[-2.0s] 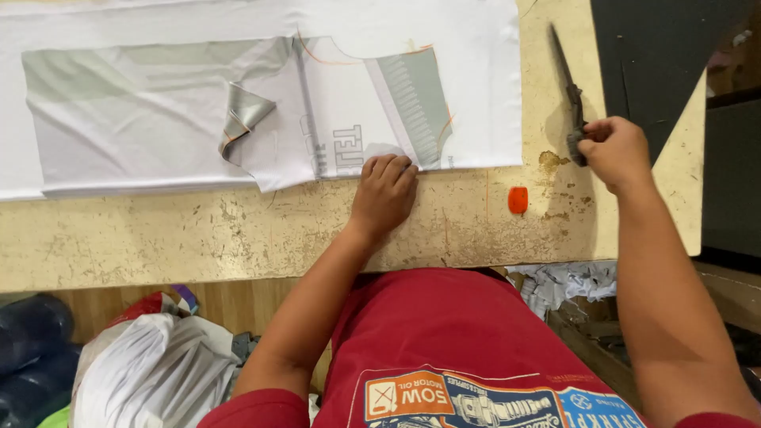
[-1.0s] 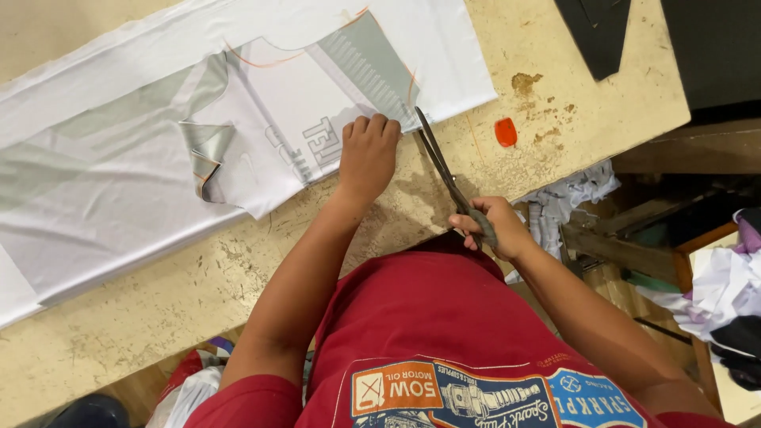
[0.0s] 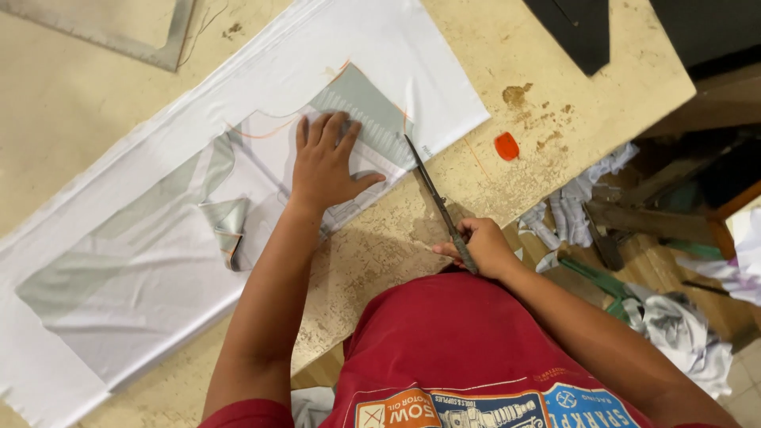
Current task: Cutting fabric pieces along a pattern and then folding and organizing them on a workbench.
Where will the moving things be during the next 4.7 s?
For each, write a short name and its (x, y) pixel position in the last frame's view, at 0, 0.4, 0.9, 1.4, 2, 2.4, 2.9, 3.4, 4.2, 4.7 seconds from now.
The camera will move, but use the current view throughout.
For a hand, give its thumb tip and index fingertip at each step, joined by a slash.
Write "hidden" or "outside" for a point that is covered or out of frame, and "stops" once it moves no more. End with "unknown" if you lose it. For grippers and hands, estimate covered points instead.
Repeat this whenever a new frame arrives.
large black tailor's scissors: (441, 208) (430, 186) (424, 182) (404, 191) (430, 166) (431, 140) (425, 142) (401, 114) (537, 143) (521, 25)
left hand: (386, 177)/(358, 126) (387, 184)/(357, 123) (385, 183)/(354, 122) (384, 185)/(354, 121) (383, 180)/(353, 123) (382, 182)/(354, 125) (382, 184)/(355, 128) (383, 185)/(354, 128) (387, 174)/(361, 144) (419, 171)/(386, 171)
right hand: (437, 250)/(455, 247) (424, 235)/(456, 230) (413, 230)/(444, 228) (379, 225)/(398, 233) (422, 204)/(440, 206) (441, 185)/(458, 173) (433, 192)/(453, 179) (409, 159)/(433, 150) (565, 169)/(585, 140) (551, 60)/(568, 43)

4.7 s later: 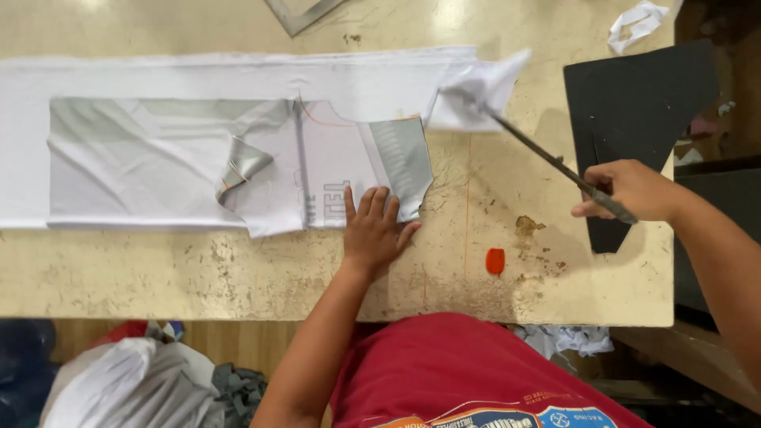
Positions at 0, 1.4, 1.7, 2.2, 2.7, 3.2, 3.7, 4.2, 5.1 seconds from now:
large black tailor's scissors: (565, 171) (494, 100) (497, 100) (476, 102) (471, 104) (471, 107) (433, 111) (430, 115) (392, 134)
left hand: (418, 223)/(393, 205) (448, 204)/(422, 168) (448, 203)/(423, 168) (449, 202)/(424, 168) (447, 201)/(421, 169) (448, 203)/(422, 170) (447, 200)/(422, 169) (445, 199)/(420, 170) (345, 168)/(346, 162)
right hand: (571, 212)/(591, 209) (531, 116)/(536, 100) (534, 115)/(535, 100) (514, 119)/(517, 96) (508, 123)/(513, 101) (511, 127)/(516, 100) (465, 137)/(476, 102) (467, 140)/(474, 116) (427, 155)/(435, 150)

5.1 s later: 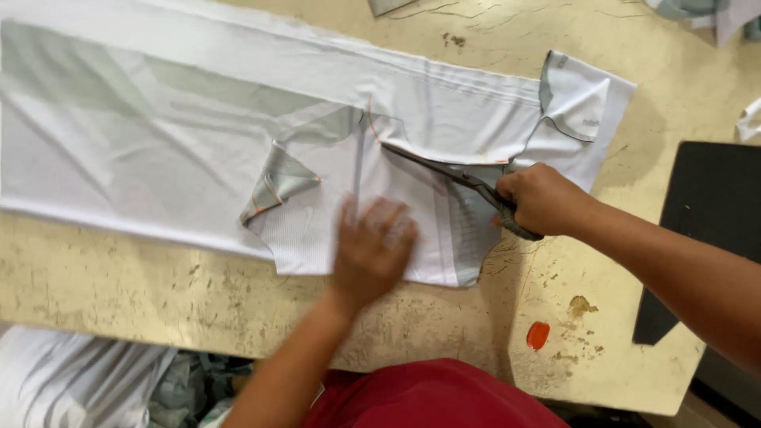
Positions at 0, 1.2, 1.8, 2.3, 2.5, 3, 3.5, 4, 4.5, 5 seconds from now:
large black tailor's scissors: (461, 178) (401, 192) (384, 192) (392, 187) (411, 177) (461, 139) (420, 124) (387, 111) (360, 107) (310, 98)
left hand: (412, 232)/(414, 223) (343, 160)/(338, 135) (339, 159)/(333, 138) (338, 163)/(329, 134) (338, 186)/(326, 153) (252, 217)/(218, 200) (228, 219)/(189, 196) (135, 208)/(65, 185) (44, 201)/outside (53, 203)/(7, 193)
right hand: (499, 218)/(509, 213) (393, 242)/(419, 243) (357, 238)/(389, 247) (365, 238)/(398, 246) (399, 236)/(419, 233) (490, 184)/(506, 175) (449, 164)/(468, 148) (415, 155)/(437, 139) (389, 152)/(410, 131) (346, 148)/(357, 130)

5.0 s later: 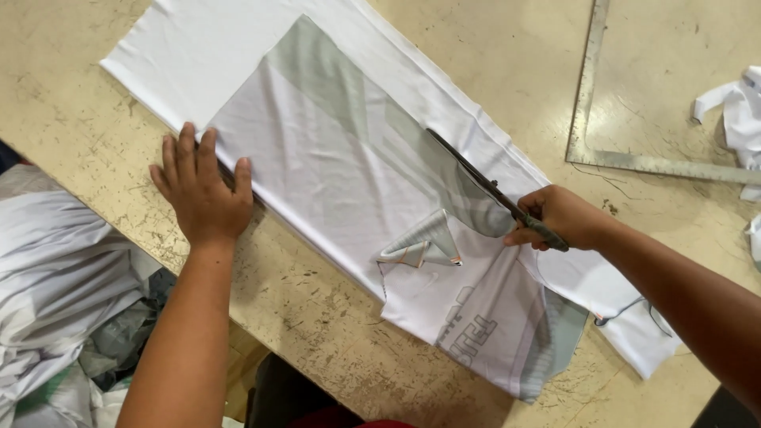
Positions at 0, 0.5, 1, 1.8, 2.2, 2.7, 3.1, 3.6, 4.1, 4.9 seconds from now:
large black tailor's scissors: (496, 193) (464, 158) (426, 125) (376, 72) (355, 55) (368, 69) (381, 141) (243, 225) (222, 224) (267, 229)
left hand: (245, 160)/(214, 133) (244, 161)/(212, 132) (242, 160)/(210, 130) (243, 159)/(210, 130) (242, 160)/(210, 131) (241, 161)/(207, 129) (236, 162)/(190, 128) (228, 180)/(193, 146) (204, 219)/(169, 165) (269, 46)/(289, 4)
right hand: (506, 247)/(521, 238) (477, 211)/(492, 202) (435, 177)/(453, 169) (385, 119)/(405, 118) (362, 106)/(386, 101) (376, 116)/(401, 113) (359, 200)/(380, 203) (198, 288)/(219, 263) (186, 286)/(210, 277) (215, 262)/(239, 259)

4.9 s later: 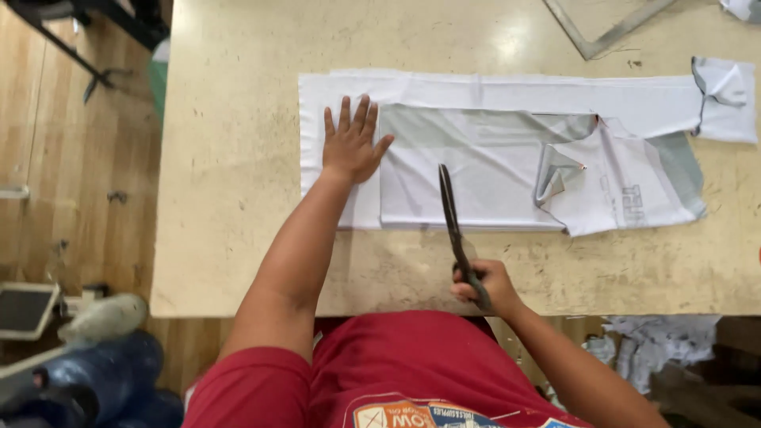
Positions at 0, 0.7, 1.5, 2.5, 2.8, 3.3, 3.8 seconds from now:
large black tailor's scissors: (458, 244) (397, 312) (377, 253) (382, 218) (382, 204) (380, 176) (378, 152)
left hand: (393, 134)/(373, 108) (361, 229)/(360, 226) (359, 226)/(357, 225) (356, 171)/(350, 137) (357, 177)/(350, 134) (356, 176)/(347, 131) (354, 178)/(344, 130)
right hand: (449, 288)/(455, 277) (393, 346)/(396, 355) (354, 281)/(368, 294) (366, 246)/(374, 259) (360, 240)/(374, 245) (359, 211)/(373, 216) (360, 180)/(375, 189)

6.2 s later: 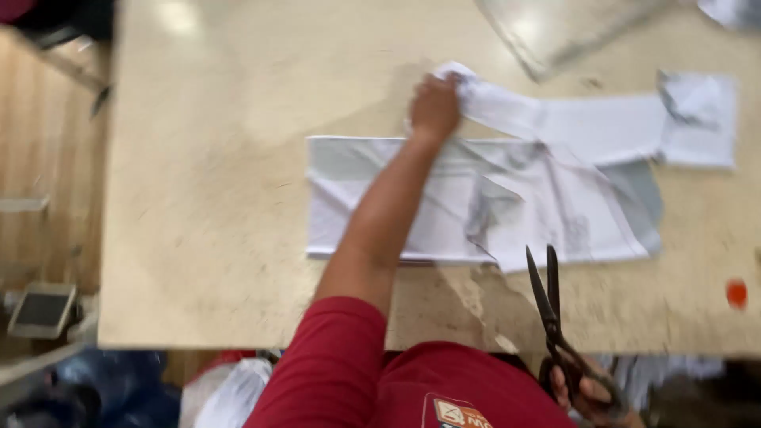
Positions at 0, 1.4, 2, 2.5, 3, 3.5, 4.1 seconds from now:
large black tailor's scissors: (554, 335) (686, 347) (711, 232) (733, 201) (727, 199) stops
white outer fabric (excess strip): (571, 122) outside hidden hidden hidden hidden hidden
left hand: (462, 91)/(451, 77) outside outside (437, 300)/(433, 295) (348, 199)/(318, 185) (352, 198)/(321, 179) (321, 196)/(296, 191)
right hand: (593, 390)/(560, 357) (661, 379)/(658, 375) (688, 246)/(697, 248) (703, 222)/(703, 214) (626, 188)/(638, 188) (522, 218)/(537, 204) (481, 202)/(517, 183)

